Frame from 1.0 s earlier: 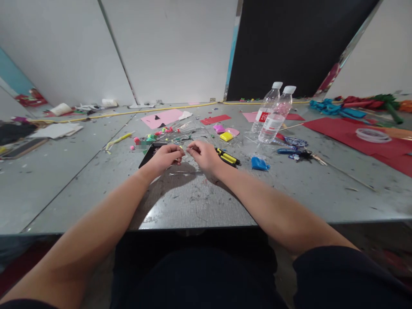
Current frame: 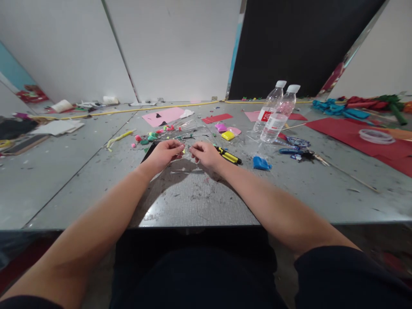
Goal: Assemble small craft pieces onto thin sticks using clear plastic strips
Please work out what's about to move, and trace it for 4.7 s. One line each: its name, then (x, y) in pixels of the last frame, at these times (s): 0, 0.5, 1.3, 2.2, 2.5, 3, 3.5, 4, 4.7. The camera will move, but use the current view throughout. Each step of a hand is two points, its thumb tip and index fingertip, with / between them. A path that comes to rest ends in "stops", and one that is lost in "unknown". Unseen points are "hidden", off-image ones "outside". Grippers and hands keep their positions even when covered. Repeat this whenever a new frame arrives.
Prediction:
left hand: (189, 149)/(184, 149) (189, 157)/(187, 148) (189, 160)/(190, 150) (189, 159)/(187, 147) (193, 157)/(188, 156) (193, 152)/(188, 156) (191, 148)/(184, 152) stops

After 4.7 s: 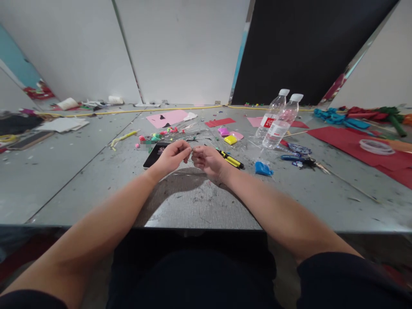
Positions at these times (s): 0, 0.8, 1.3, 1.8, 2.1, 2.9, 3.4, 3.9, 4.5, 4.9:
thin stick with clear plastic strip: (192, 151) (192, 151) (191, 151) (188, 154) (191, 155) (188, 159) stops
left hand: (195, 149)/(189, 154) (192, 152)/(190, 155) (189, 154)/(186, 156) (189, 156)/(185, 158) (190, 156)/(188, 157) (187, 161)/(185, 164) (188, 161)/(186, 165) (188, 158)/(187, 161) (188, 160)/(185, 164) (188, 161)/(185, 165)
right hand: (192, 150)/(200, 152) (193, 152)/(194, 154) (193, 153)/(190, 156) (191, 155)/(190, 158) (192, 156)/(193, 159) (190, 162)/(190, 161) (190, 163)/(192, 162) (192, 159)/(191, 158) (192, 161)/(190, 161) (192, 161)/(189, 161)

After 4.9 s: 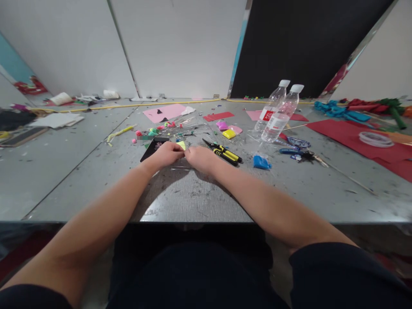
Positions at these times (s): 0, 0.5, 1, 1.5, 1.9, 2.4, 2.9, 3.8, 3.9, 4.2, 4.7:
thin stick with clear plastic strip: (185, 153) (187, 154) (189, 148) (191, 146) (190, 143) (189, 143) (186, 146) (182, 149) stops
left hand: (185, 156)/(183, 160) (185, 157)/(184, 160) (189, 152)/(185, 156) (192, 148)/(189, 152) (190, 146)/(187, 148) (188, 143)/(186, 145) (185, 142)/(184, 145) (184, 137)/(182, 144) (185, 137)/(181, 148) (185, 143)/(180, 149) (180, 141)/(176, 145)
right hand: (190, 156)/(187, 156) (189, 157)/(188, 158) (189, 150)/(191, 154) (191, 147)/(193, 150) (189, 139)/(193, 146) (188, 141)/(191, 144) (187, 141)/(190, 147) (183, 145)/(185, 155) (184, 144)/(186, 156) (184, 144)/(189, 156) (184, 143)/(190, 151)

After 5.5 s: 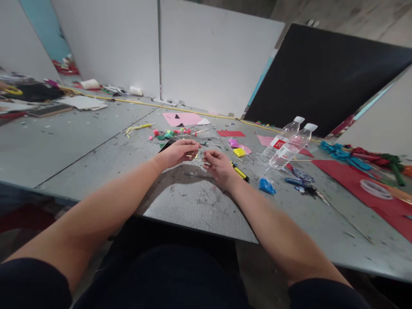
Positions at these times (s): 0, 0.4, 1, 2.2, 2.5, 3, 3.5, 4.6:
left hand: (200, 147)/(198, 149) (204, 152)/(200, 154) (204, 152)/(199, 156) (205, 155)/(195, 158) (204, 153)/(194, 156) (202, 154)/(195, 156) (201, 154)/(193, 157) (202, 154)/(198, 155)
right hand: (205, 154)/(205, 154) (200, 157)/(201, 155) (201, 156)/(203, 153) (199, 161)/(203, 158) (198, 162)/(201, 160) (197, 165)/(201, 162) (196, 164)/(202, 165) (201, 158)/(201, 161)

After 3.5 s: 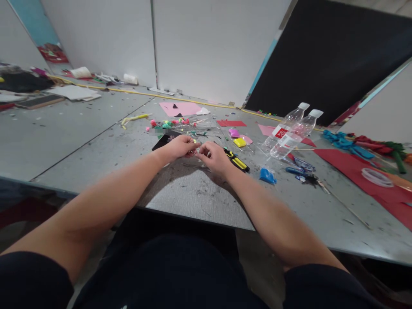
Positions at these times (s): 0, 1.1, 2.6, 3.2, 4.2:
left hand: (200, 145)/(192, 148) (200, 144)/(196, 146) (197, 157)/(195, 157) (199, 148)/(197, 148) (202, 147)/(196, 142)
right hand: (195, 155)/(200, 156) (200, 149)/(200, 152) (200, 159)/(200, 161) (202, 149)/(202, 148) (202, 144)/(204, 148)

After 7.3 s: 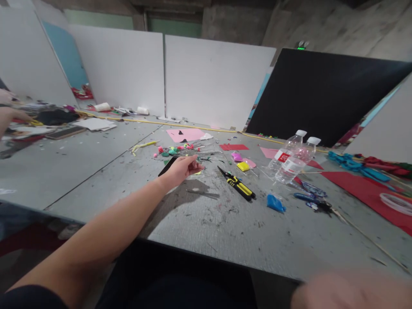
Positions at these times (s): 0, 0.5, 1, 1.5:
thin stick with clear plastic strip: (199, 163) (201, 166) (201, 166) (206, 173)
left hand: (198, 155)/(192, 165) (203, 155)/(195, 168) (204, 156)/(198, 169) (210, 170)/(203, 179)

